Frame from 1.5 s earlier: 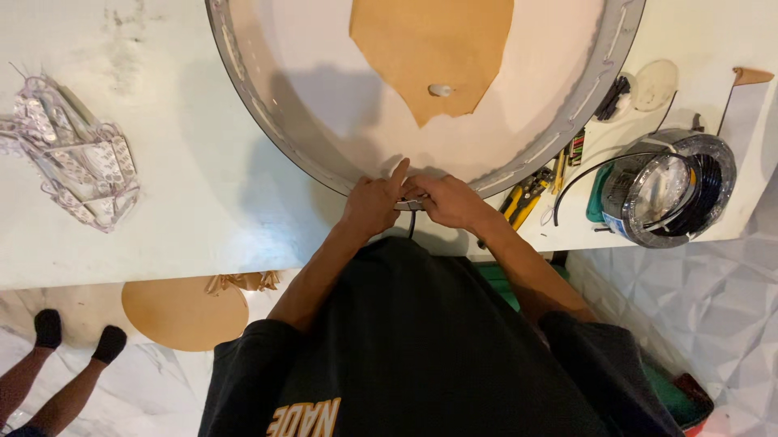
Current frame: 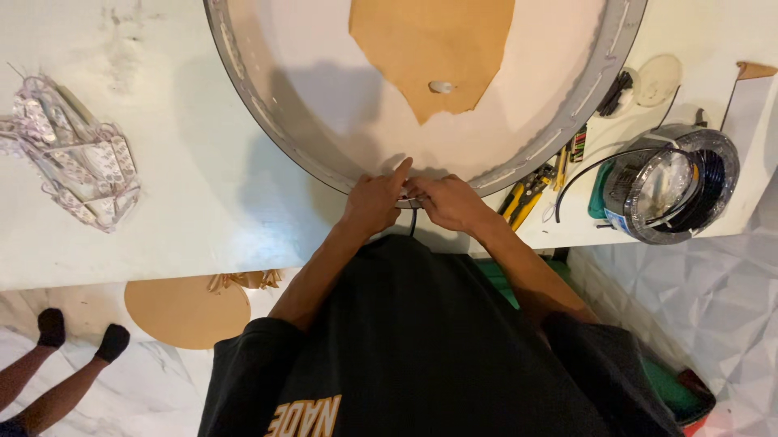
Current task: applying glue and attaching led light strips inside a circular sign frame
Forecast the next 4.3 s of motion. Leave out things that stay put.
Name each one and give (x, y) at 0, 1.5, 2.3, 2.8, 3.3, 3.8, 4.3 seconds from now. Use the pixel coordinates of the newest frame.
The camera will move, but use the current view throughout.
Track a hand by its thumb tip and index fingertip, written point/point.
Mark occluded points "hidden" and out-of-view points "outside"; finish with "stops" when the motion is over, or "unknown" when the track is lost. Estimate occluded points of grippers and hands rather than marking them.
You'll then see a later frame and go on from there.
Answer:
small white glue bottle: (441, 86) (424, 184) (424, 191) (439, 175) (432, 192) (436, 182) (472, 147)
right hand: (422, 198)/(415, 193) (419, 191)/(415, 186) (418, 204)/(419, 202) (432, 188)/(424, 185) (425, 203)/(419, 198) (436, 191)/(423, 183) (480, 152)/(471, 137)

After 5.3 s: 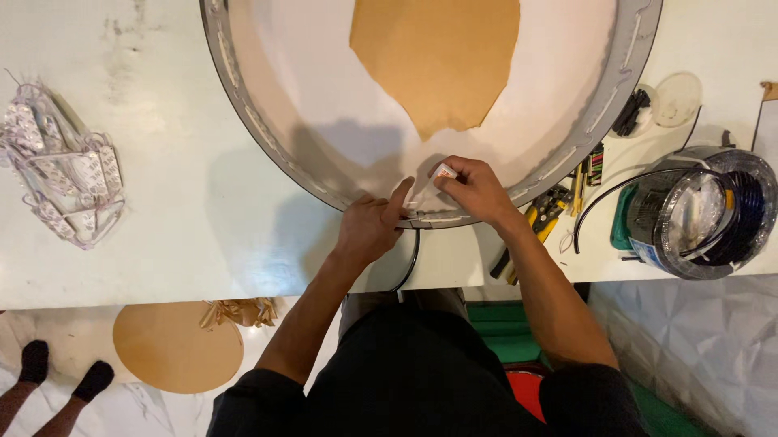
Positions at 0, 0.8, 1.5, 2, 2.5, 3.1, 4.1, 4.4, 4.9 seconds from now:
small white glue bottle: (442, 175) (440, 176) (440, 179) (448, 177) (419, 205) stops
left hand: (397, 230)/(410, 180) (383, 227)/(402, 175) (381, 228)/(402, 173) (379, 228)/(402, 172) (381, 225)/(400, 171) (386, 229)/(401, 169) (388, 205)/(388, 161) (386, 204)/(399, 183) (375, 249)/(383, 240)
right hand: (436, 182)/(435, 181) (435, 185)/(430, 180) (436, 187)/(430, 182) (448, 192)/(444, 175) (417, 213)/(408, 203) stops

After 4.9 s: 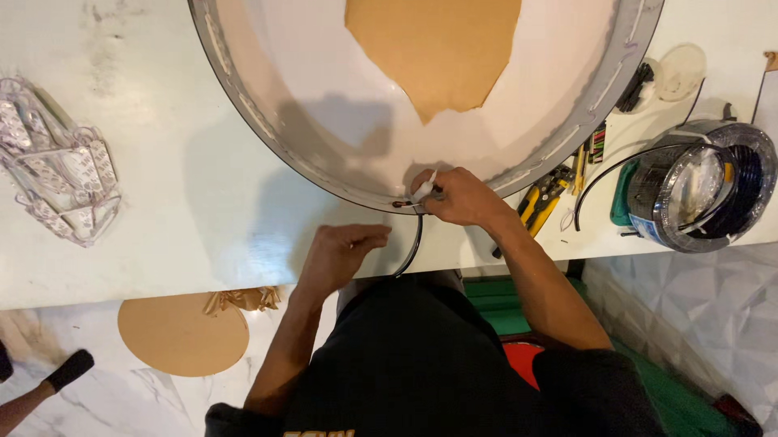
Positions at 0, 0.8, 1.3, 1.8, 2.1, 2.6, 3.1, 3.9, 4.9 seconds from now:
small white glue bottle: (423, 189) (421, 190) (423, 188) (424, 188) (425, 186) (427, 185) (444, 173) (438, 189) (464, 163)
left hand: (380, 238)/(388, 228) (373, 230)/(394, 219) (385, 215)/(383, 204) (380, 205)/(386, 198) (399, 221)/(394, 189) (394, 219)/(395, 192) (390, 217)/(392, 194) (431, 211)/(421, 197) (382, 247)/(367, 268)
right hand: (422, 200)/(415, 192) (421, 200)/(411, 189) (424, 199)/(413, 187) (425, 198)/(414, 189) (423, 195)/(413, 190) (430, 193)/(419, 187) (445, 186)/(428, 171) (435, 202)/(433, 183) (474, 166)/(461, 154)

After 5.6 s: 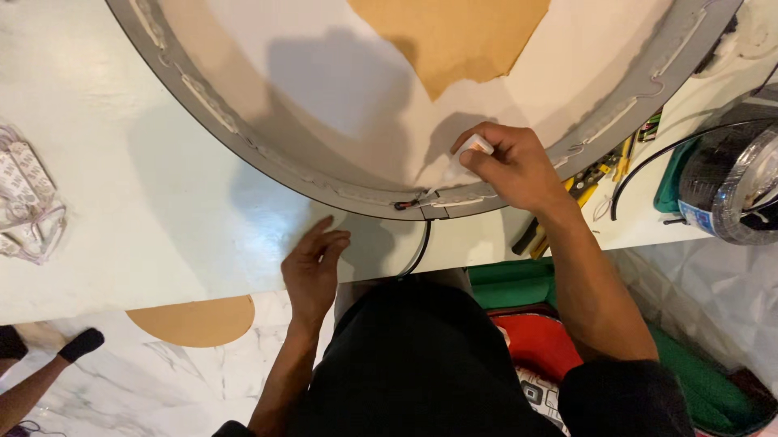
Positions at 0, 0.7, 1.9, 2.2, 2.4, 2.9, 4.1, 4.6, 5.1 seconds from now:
small white glue bottle: (472, 151) (467, 156) (465, 155) (465, 158) (470, 155) (464, 157) stops
left hand: (342, 237)/(332, 219) (315, 183)/(263, 158) (314, 184)/(266, 159) (315, 184)/(270, 158) stops
right hand: (465, 159)/(456, 149) (457, 162)/(451, 156) (460, 164)/(452, 159) (457, 161)/(451, 158) (463, 163)/(455, 155) (459, 165)/(451, 158) stops

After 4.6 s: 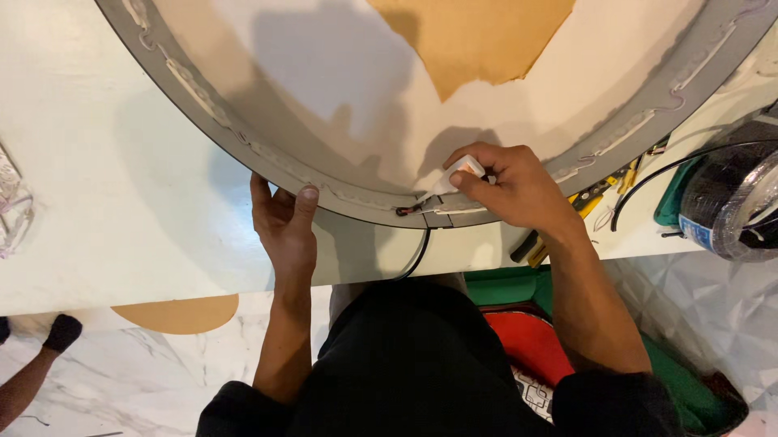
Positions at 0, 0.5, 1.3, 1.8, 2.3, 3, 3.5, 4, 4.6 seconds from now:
small white glue bottle: (462, 172) (466, 169) (476, 166) (482, 157) (479, 158) stops
right hand: (456, 179)/(448, 170) (462, 176)/(452, 166) (470, 174)/(461, 165) (475, 166)/(466, 160) (472, 171)/(463, 164) (469, 165)/(460, 158) stops

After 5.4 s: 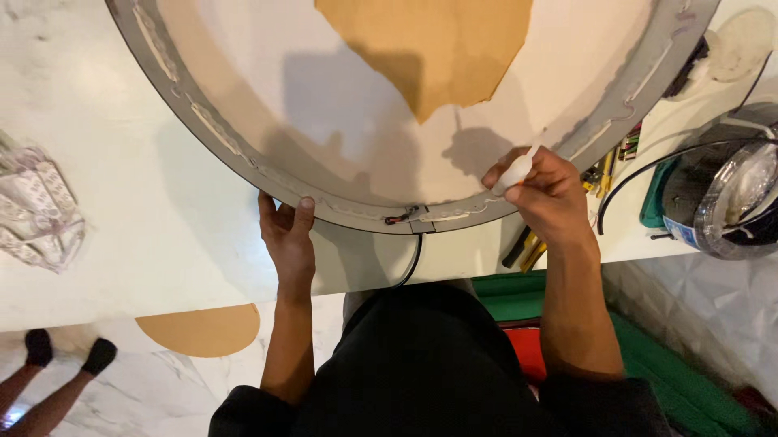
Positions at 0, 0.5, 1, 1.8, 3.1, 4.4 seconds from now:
small white glue bottle: (514, 172) (560, 197) (691, 161) (676, 132) (667, 131) (667, 131)
circular sign frame: (411, 67) outside outside outside (416, 7) outside
left hand: (309, 196)/(277, 173) (294, 198)/(272, 181) (286, 199)/(262, 184) (311, 211)/(275, 195) (319, 227)/(270, 195) (301, 208)/(274, 181)
right hand: (504, 194)/(508, 165) (542, 213)/(565, 189) (686, 169)/(725, 162) (670, 135)/(742, 120) (528, 203)/(581, 161) (510, 200)/(563, 155)

